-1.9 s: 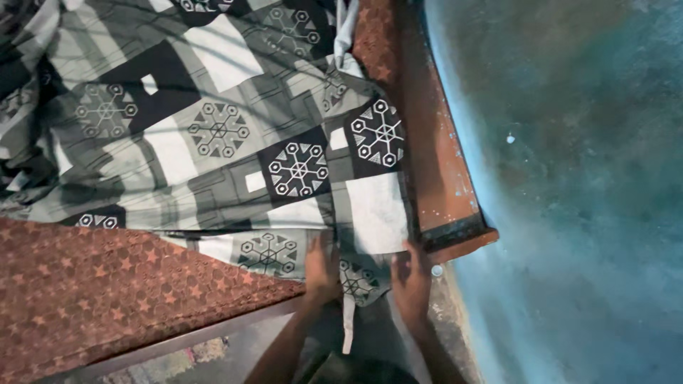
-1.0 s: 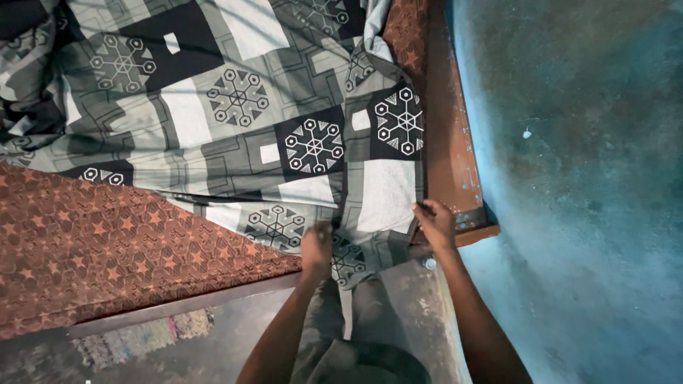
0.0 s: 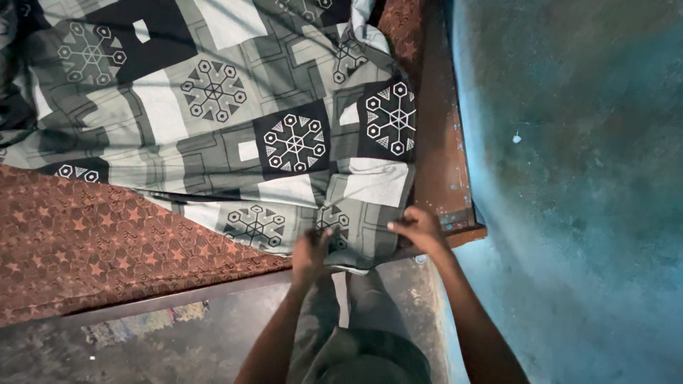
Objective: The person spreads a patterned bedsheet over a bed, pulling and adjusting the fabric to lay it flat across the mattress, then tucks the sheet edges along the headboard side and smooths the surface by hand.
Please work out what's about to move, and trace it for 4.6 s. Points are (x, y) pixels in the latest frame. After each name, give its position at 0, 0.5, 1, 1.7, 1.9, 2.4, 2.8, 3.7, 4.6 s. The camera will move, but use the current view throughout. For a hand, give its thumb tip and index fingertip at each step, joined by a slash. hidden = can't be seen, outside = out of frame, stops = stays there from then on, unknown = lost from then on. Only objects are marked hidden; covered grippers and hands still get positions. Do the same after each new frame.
grey, black and white patterned bedsheet: (216, 101) (214, 98) (208, 90) (207, 89) (209, 89) (209, 87) (204, 62) (239, 10) outside
left hand: (332, 225)/(320, 234) (312, 250)/(306, 237) (321, 233)/(315, 222) (323, 226)/(311, 219) (317, 232)/(312, 229) (314, 230)/(296, 211) (344, 120)/(335, 103) outside outside
right hand: (382, 222)/(393, 218) (386, 233)/(394, 231) (383, 237)/(397, 230) (383, 241)/(389, 242) (385, 242)/(389, 239) (401, 233)/(408, 230) (413, 131)/(422, 122) (404, 7)/outside outside

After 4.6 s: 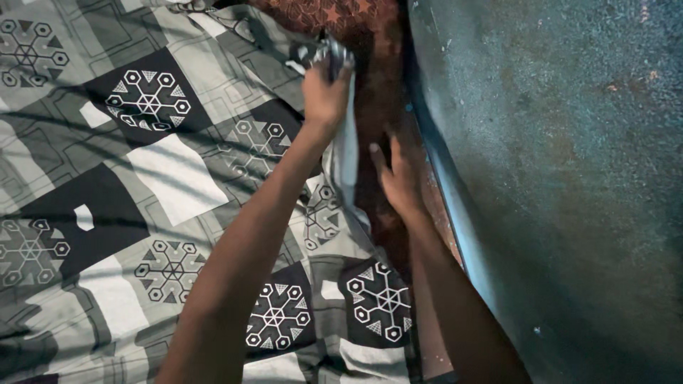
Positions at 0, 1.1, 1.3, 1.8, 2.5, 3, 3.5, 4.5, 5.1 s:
grey, black and white patterned bedsheet: (179, 203) (200, 224) (199, 226) (198, 226) (191, 236) (180, 250) (186, 258) (178, 274) (178, 292)
left hand: (354, 50)/(339, 53) (316, 128)/(312, 131) (319, 129)/(312, 140) (312, 156)/(304, 167) (313, 258)/(302, 249) (327, 280)/(308, 274) (299, 275)/(291, 278) (287, 366)/(288, 363) outside
right hand: (367, 138)/(385, 111) (397, 195)/(406, 191) (392, 215)/(399, 217) (393, 258)/(397, 250) (396, 290)/(402, 289) (393, 285)/(398, 280) (391, 280)/(398, 275) (396, 359)/(408, 360) outside

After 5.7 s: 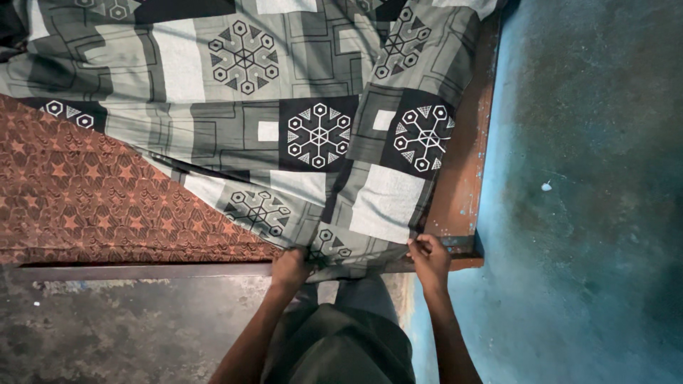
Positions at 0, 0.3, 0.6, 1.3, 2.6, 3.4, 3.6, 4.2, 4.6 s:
left hand: (319, 265)/(307, 258) (324, 267)/(307, 248) (334, 212)/(329, 207) (316, 210)/(309, 203) (370, 233)/(343, 214) (370, 236)/(344, 214) (371, 232)/(343, 211) (370, 238)/(345, 217) (371, 240)/(342, 216)
right hand: (408, 238)/(414, 237) (399, 241)/(405, 242) (403, 237)/(407, 237) (394, 239)/(403, 239) (415, 194)/(426, 189) (439, 100)/(449, 101) (449, 80)/(464, 72) (438, 15)/(443, 1) (440, 17)/(444, 2)

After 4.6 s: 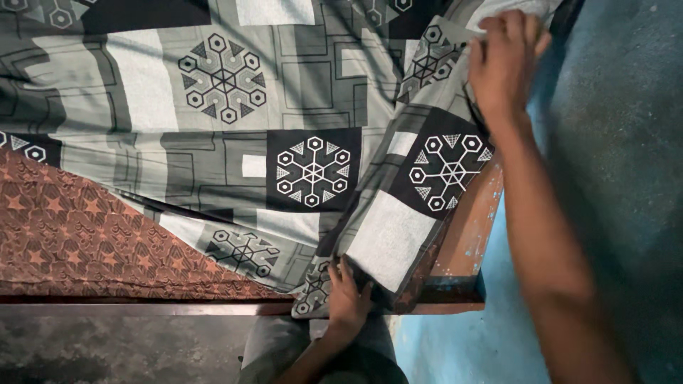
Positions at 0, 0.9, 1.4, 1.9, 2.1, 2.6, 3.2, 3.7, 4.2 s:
grey, black and white patterned bedsheet: (245, 107) (246, 108) (255, 114) (285, 118) (290, 119) (316, 125) (320, 128) (306, 124) (311, 104)
left hand: (370, 284)/(341, 254) (387, 274)/(347, 241) (438, 309)/(409, 281) (475, 333)/(478, 301) (470, 325)/(477, 273) (489, 296)/(522, 271) (432, 299)/(456, 282) (398, 312)/(411, 293) (421, 327)/(431, 317)
right hand: (475, 45)/(481, 26) (436, 228)/(449, 220) (449, 268)/(474, 252) (464, 276)/(500, 258) (489, 276)/(516, 262) (509, 280)/(525, 274) (473, 295)/(485, 279) (470, 291)/(490, 274) (450, 277)/(473, 258)

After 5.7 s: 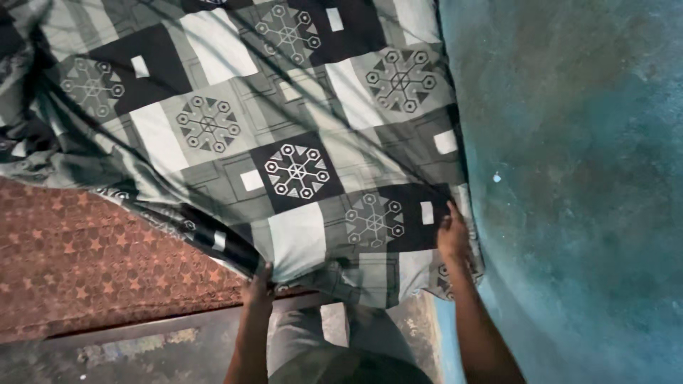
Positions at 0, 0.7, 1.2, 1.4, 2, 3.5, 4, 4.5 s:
grey, black and white patterned bedsheet: (256, 128) (232, 99) (179, 69) stops
left hand: (270, 257)/(261, 261) (264, 271)/(238, 276) (271, 270)/(227, 256) (254, 281)/(216, 261) (113, 303)/(113, 249) (244, 30)/outside (246, 8)/outside outside
right hand: (429, 209)/(448, 193) (415, 254)/(428, 229) (392, 284)/(404, 266) (365, 296)/(378, 275) (259, 320)/(284, 287) outside outside outside

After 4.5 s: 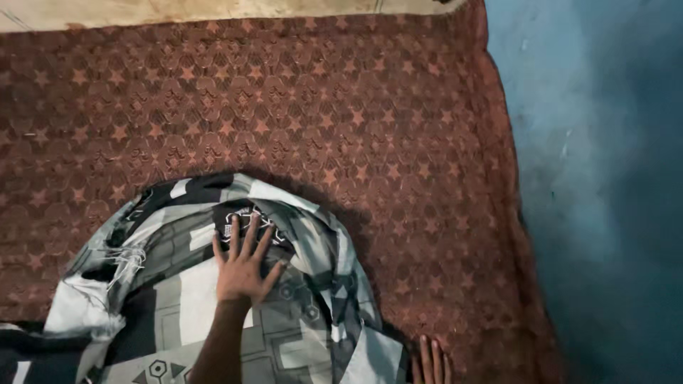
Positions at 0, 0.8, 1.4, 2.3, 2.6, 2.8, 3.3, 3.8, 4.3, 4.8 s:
left hand: (285, 260)/(273, 222) (284, 267)/(272, 231) (250, 233)/(242, 213) (10, 282)/outside (27, 281)/outside (20, 279)/outside outside outside outside outside
right hand: (405, 369)/(417, 332) (327, 219)/(326, 199) (124, 186)/(104, 155) (178, 182)/(168, 160) (187, 175)/(174, 155) (173, 157)/(170, 138) outside (5, 283)/outside outside outside

